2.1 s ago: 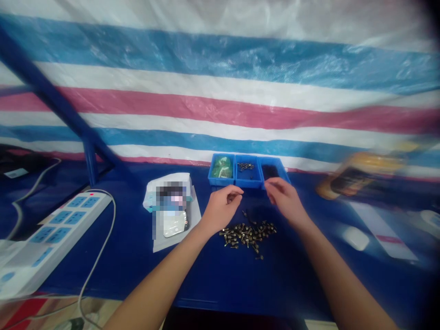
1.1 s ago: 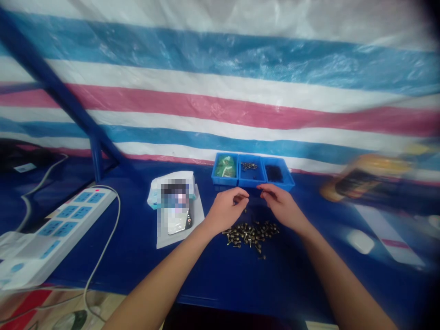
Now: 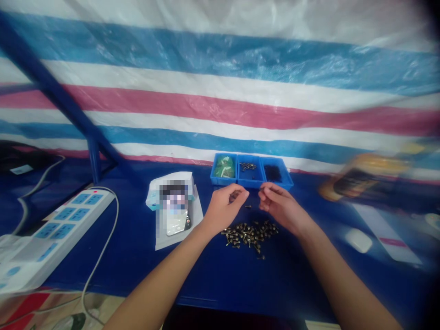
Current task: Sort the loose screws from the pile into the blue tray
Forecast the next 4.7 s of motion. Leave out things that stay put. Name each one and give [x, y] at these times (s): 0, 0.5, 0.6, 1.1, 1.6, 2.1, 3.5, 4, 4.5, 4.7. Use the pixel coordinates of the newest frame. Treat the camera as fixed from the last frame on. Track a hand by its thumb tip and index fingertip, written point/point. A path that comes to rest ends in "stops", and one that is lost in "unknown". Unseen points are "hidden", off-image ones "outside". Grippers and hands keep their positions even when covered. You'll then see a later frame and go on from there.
small metal screw: [261, 190] [275, 179] hidden hidden hidden hidden hidden hidden hidden hidden
small metal screw: [248, 207] [248, 207] [248, 207] [248, 212] [254, 201] [256, 196] hidden hidden hidden hidden
small metal screw: hidden hidden hidden hidden hidden hidden [245, 207] [252, 191] [262, 192] [267, 193]
right hand: [265, 190]/[263, 193] [279, 180]/[274, 180] [266, 191]/[262, 191] [255, 216]/[249, 220] [256, 201]/[255, 202] [257, 195]/[258, 207] [248, 209]/[247, 205] [256, 196]/[251, 196] [261, 191]/[266, 201] [265, 187]/[270, 199]

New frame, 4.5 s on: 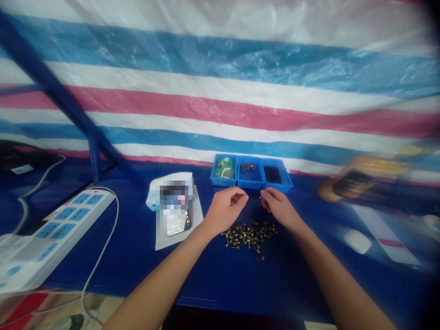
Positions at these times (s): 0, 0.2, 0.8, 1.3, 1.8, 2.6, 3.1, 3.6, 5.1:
small metal screw: hidden hidden hidden [258, 217] [258, 212] [258, 211] [259, 206] [253, 203] [263, 192]
left hand: [246, 196]/[248, 201] [246, 197]/[248, 200] [247, 199]/[249, 202] [247, 200]/[250, 203] [247, 200]/[250, 202] [247, 201]/[250, 204] [248, 201]/[251, 204] [253, 210]/[254, 207] [229, 186]/[220, 177]
right hand: [261, 191]/[266, 202] [264, 188]/[270, 199] [260, 221]/[261, 220] [261, 217]/[260, 219] [262, 211]/[256, 214] [261, 213]/[260, 215] [262, 207]/[260, 208] [256, 201]/[256, 203] [264, 186]/[266, 200]

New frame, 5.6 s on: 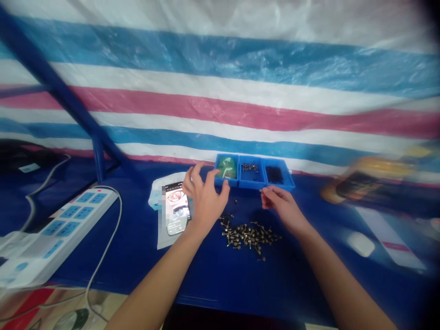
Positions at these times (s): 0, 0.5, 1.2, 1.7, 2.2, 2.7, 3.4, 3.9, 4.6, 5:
small metal screw: hidden hidden [256, 214] [265, 198] [261, 192] [260, 193] hidden hidden hidden hidden
small metal screw: hidden hidden hidden hidden hidden hidden [236, 200] [236, 200] [253, 191] [274, 191]
left hand: [224, 182]/[220, 174] [235, 189]/[236, 185] [238, 193]/[242, 192] [246, 201]/[251, 200] [245, 200]/[249, 198] [238, 193]/[236, 193] [224, 187]/[218, 181] [233, 181]/[234, 179] [244, 199]/[247, 198] [243, 199]/[247, 198]
right hand: [263, 189]/[263, 198] [266, 187]/[263, 188] [260, 215]/[255, 216] [266, 199]/[265, 197] [262, 192]/[265, 200] [260, 193]/[262, 200] [265, 197]/[263, 197] [241, 206]/[234, 199] [256, 195]/[254, 191] [275, 179]/[277, 197]

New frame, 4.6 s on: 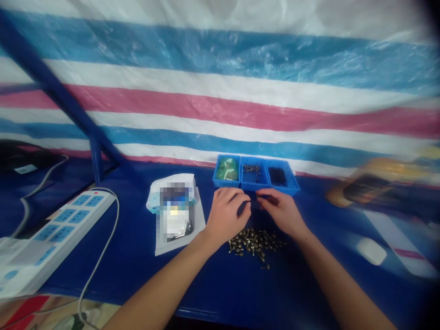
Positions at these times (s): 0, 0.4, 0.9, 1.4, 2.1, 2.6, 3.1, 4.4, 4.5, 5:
small metal screw: [256, 194] [279, 196] hidden hidden hidden hidden hidden hidden hidden hidden
small metal screw: hidden hidden hidden [261, 227] [256, 219] [258, 213] [254, 205] hidden hidden hidden
left hand: [247, 203]/[250, 202] [246, 203]/[250, 202] [244, 200]/[247, 198] [244, 200]/[247, 198] [245, 203]/[250, 201] [257, 216]/[258, 213] [251, 210]/[252, 209] [243, 211]/[250, 211] [243, 211]/[250, 212] [252, 207]/[253, 206]
right hand: [260, 199]/[257, 194] [280, 182]/[282, 201] [266, 206]/[263, 205] [266, 230]/[263, 230] [261, 222]/[258, 222] [261, 219]/[258, 220] [261, 207]/[254, 206] [262, 202]/[270, 214] [265, 199]/[269, 205] [253, 215]/[249, 203]

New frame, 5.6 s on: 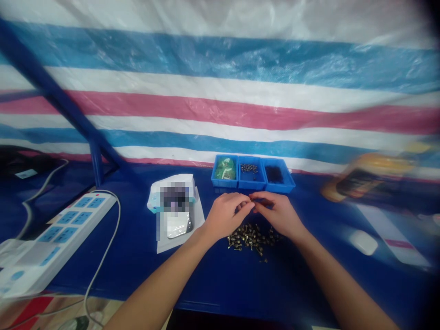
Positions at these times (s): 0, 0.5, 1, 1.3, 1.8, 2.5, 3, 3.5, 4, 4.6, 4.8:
small metal screw: [252, 201] [254, 200] [269, 185] hidden hidden hidden hidden hidden hidden hidden hidden
small metal screw: hidden hidden hidden hidden [247, 218] [251, 201] [251, 201] [255, 199] hidden hidden hidden
left hand: [252, 204]/[251, 208] [248, 203]/[250, 207] [248, 203]/[249, 207] [248, 203]/[248, 207] [247, 204]/[248, 208] [248, 203]/[249, 204] [249, 201]/[248, 206] [249, 200]/[249, 205] [246, 203]/[247, 205] [239, 210]/[244, 211] [239, 210]/[244, 212]
right hand: [254, 204]/[249, 198] [255, 199]/[260, 206] [269, 185]/[270, 178] [252, 220]/[251, 215] [249, 221]/[247, 221] [253, 205]/[252, 202] [251, 206]/[250, 204] [255, 199]/[260, 212] [257, 203]/[256, 200] [248, 220]/[247, 221] [249, 219]/[248, 217]

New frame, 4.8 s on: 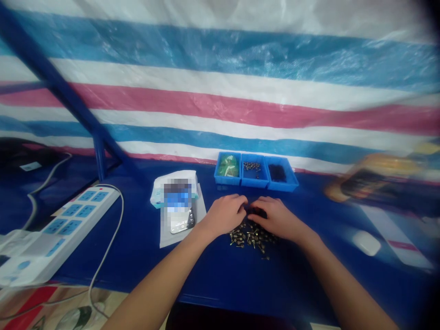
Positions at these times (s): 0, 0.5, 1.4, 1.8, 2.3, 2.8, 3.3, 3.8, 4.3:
small metal screw: hidden [253, 208] [254, 201] [255, 199] [252, 198] [255, 197] [259, 197] hidden hidden
left hand: [242, 208]/[246, 210] [244, 208]/[247, 209] [255, 210]/[251, 208] [254, 206]/[253, 207] [252, 202]/[254, 201] [252, 201]/[256, 197] [252, 198]/[252, 193] [241, 189]/[243, 187] [243, 191]/[245, 190]
right hand: [252, 217]/[251, 214] [258, 210]/[251, 212] [256, 201]/[259, 208] [256, 199]/[260, 211] [256, 201]/[254, 202] [257, 199]/[255, 202] [258, 196]/[259, 208] [256, 204]/[254, 201] [257, 209]/[254, 212]

